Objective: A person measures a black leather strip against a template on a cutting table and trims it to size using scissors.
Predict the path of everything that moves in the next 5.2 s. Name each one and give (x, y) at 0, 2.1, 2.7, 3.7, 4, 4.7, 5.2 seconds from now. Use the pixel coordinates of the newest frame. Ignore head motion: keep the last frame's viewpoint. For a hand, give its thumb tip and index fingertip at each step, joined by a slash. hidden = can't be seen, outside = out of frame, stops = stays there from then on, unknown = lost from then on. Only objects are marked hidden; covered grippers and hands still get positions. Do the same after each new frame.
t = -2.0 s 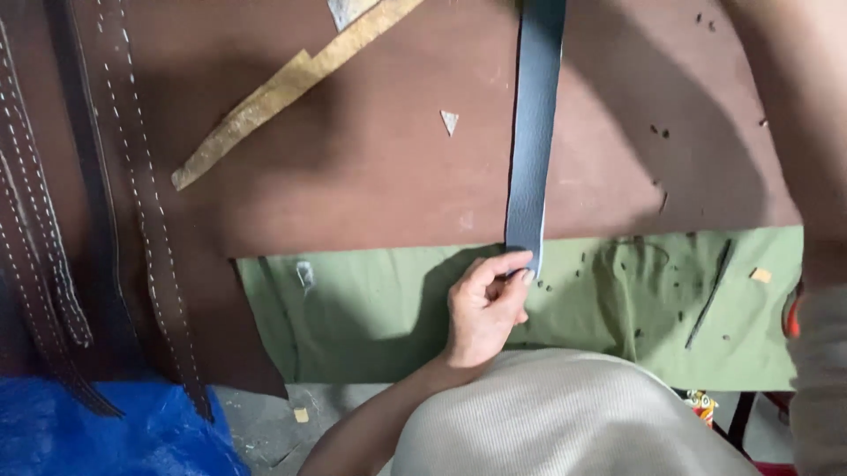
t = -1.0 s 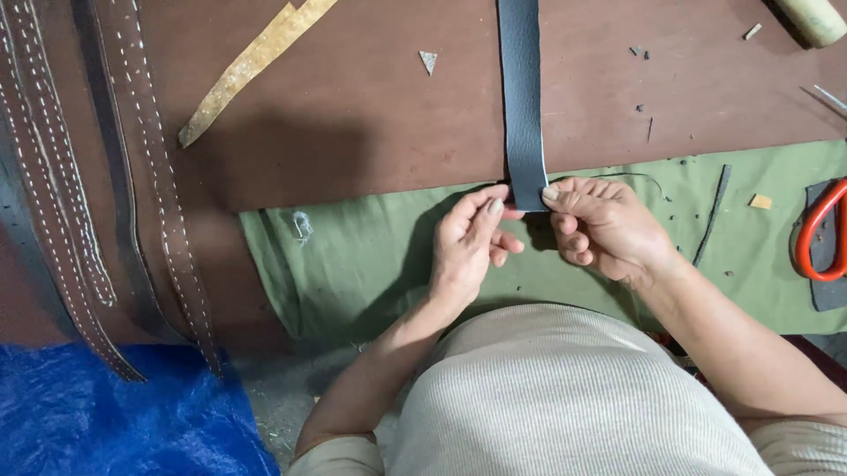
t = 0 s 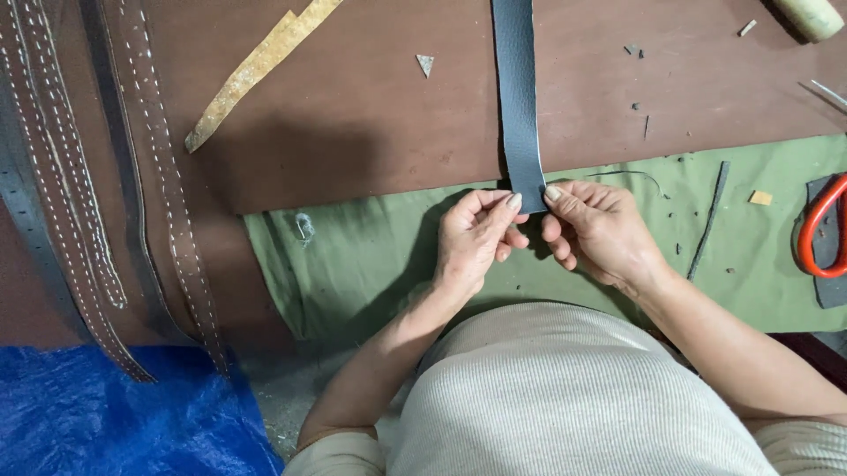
black leather strip: (516, 73) (513, 44) (517, 34) (517, 51) (523, 54) (529, 56) (526, 70)
scissors with red and yellow handles: (828, 212) (828, 212) (828, 212) outside (719, 271) (592, 286) (575, 287)
left hand: (517, 200)/(514, 197) (535, 194)/(523, 210) (535, 196)/(523, 213) (539, 199)/(507, 220) (541, 199)/(527, 213) stops

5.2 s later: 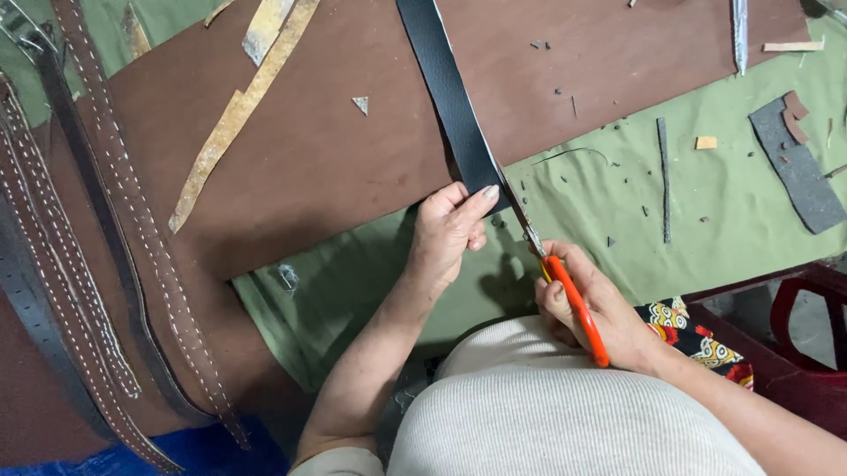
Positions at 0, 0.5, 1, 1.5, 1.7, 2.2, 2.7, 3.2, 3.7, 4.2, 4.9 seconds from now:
scissors with red and yellow handles: (545, 262) (540, 261) (541, 260) (542, 261) (541, 261) (540, 261) (547, 200) (530, 174) (538, 209) (582, 273) (548, 255)
left hand: (497, 189)/(486, 207) (495, 189)/(483, 205) (493, 190)/(485, 204) (493, 191)/(486, 202) (493, 191)/(487, 201) (491, 192)/(485, 202) (490, 192)/(480, 207) (483, 187)/(471, 207) (481, 175)/(474, 197) (481, 173)/(457, 199) (488, 179)/(479, 199)
right hand: (548, 278)/(525, 255) (541, 283)/(522, 254) (540, 281)/(525, 252) (539, 282)/(524, 256) (534, 286)/(525, 253) (529, 286)/(524, 252) (511, 236)/(535, 194) (501, 217)/(521, 168) (524, 230)/(526, 197) (576, 305)/(563, 272) (550, 271)/(528, 251)

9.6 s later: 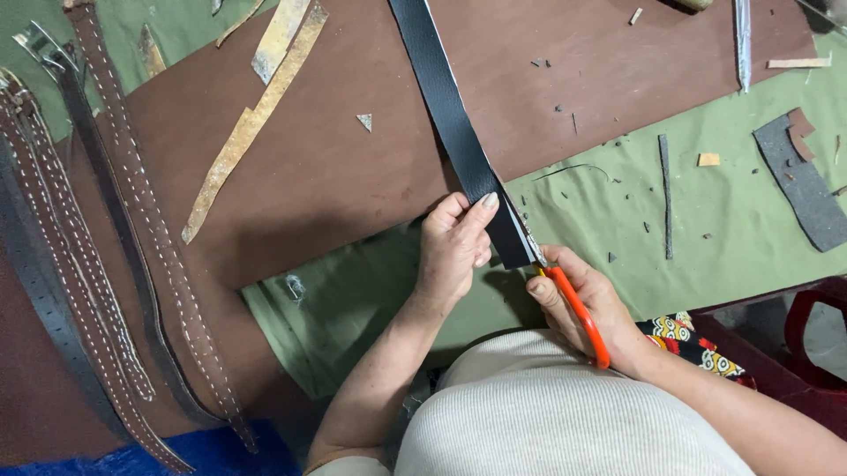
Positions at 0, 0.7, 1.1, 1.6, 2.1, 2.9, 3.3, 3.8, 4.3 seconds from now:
black leather strip: (449, 116) (455, 110) (452, 102) (452, 106) (453, 107) (458, 113) (461, 116) (484, 131) (478, 143)
scissors with red and yellow handles: (547, 268) (544, 274) (545, 272) (547, 272) (544, 272) (547, 269) (547, 267) (604, 243) (793, 163)
left hand: (492, 196)/(486, 214) (485, 186)/(477, 211) (487, 186)/(479, 207) (493, 196)/(488, 213) (492, 196)/(488, 212) (502, 207)/(499, 220) (504, 211)/(500, 222) (520, 236)/(517, 245) (524, 245)/(504, 260)
right hand: (535, 283)/(521, 261) (519, 301)/(533, 260) (520, 295)/(533, 260) (522, 292)/(532, 259) (525, 289)/(533, 258) (526, 282)/(531, 253) (533, 275)/(531, 253) (602, 255)/(581, 233) (743, 190)/(802, 149)

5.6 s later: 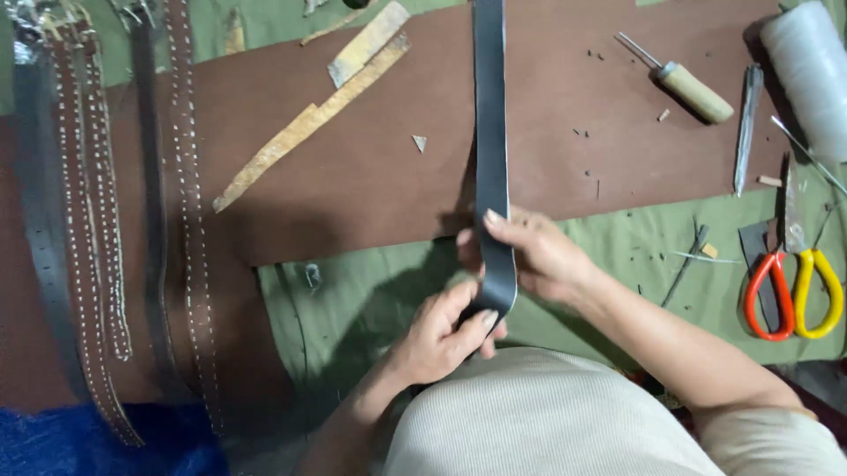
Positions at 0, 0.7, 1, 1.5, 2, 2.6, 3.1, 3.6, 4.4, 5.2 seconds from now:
black leather strip: (491, 152) (475, 167) (473, 172) (473, 178) (513, 238) (456, 239) (456, 239) (456, 239) (456, 239) (469, 230)
pale grey template strip: hidden (518, 146) (513, 154) (496, 164) (475, 179) stops
left hand: (489, 313)/(494, 323) (327, 216)/(332, 218) (309, 214)/(310, 193) (314, 216)/(309, 200) (295, 287)/(292, 281) (362, 242)/(352, 221) (300, 263)/(310, 290) outside/(426, 63) (314, 130)/(312, 119) (419, 260)/(409, 246)
right hand: (486, 217)/(474, 231) (665, 138)/(680, 141) (663, 138)/(687, 124) (678, 143)/(672, 148) (740, 199)/(737, 221) (610, 183)/(616, 162) (632, 161)/(628, 161) (621, 158)/(625, 152) (625, 154)/(625, 157) (605, 212)/(610, 187)

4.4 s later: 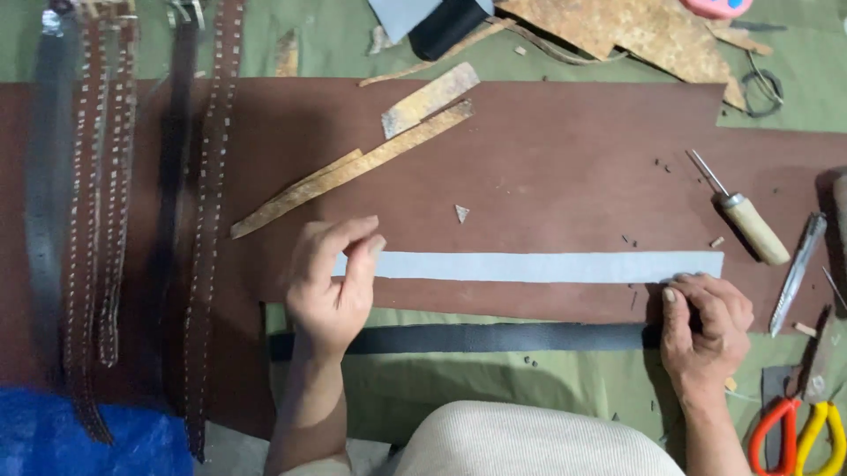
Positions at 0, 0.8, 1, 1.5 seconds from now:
black leather strip: (490, 337) (502, 340) (508, 340) (534, 347)
left hand: (369, 239)/(371, 233) (438, 345)/(431, 330) (439, 344)/(429, 348) (391, 363)/(387, 339)
right hand: (675, 287)/(674, 289) (642, 342)/(652, 317) (657, 343)/(665, 332) (705, 346)/(712, 343)

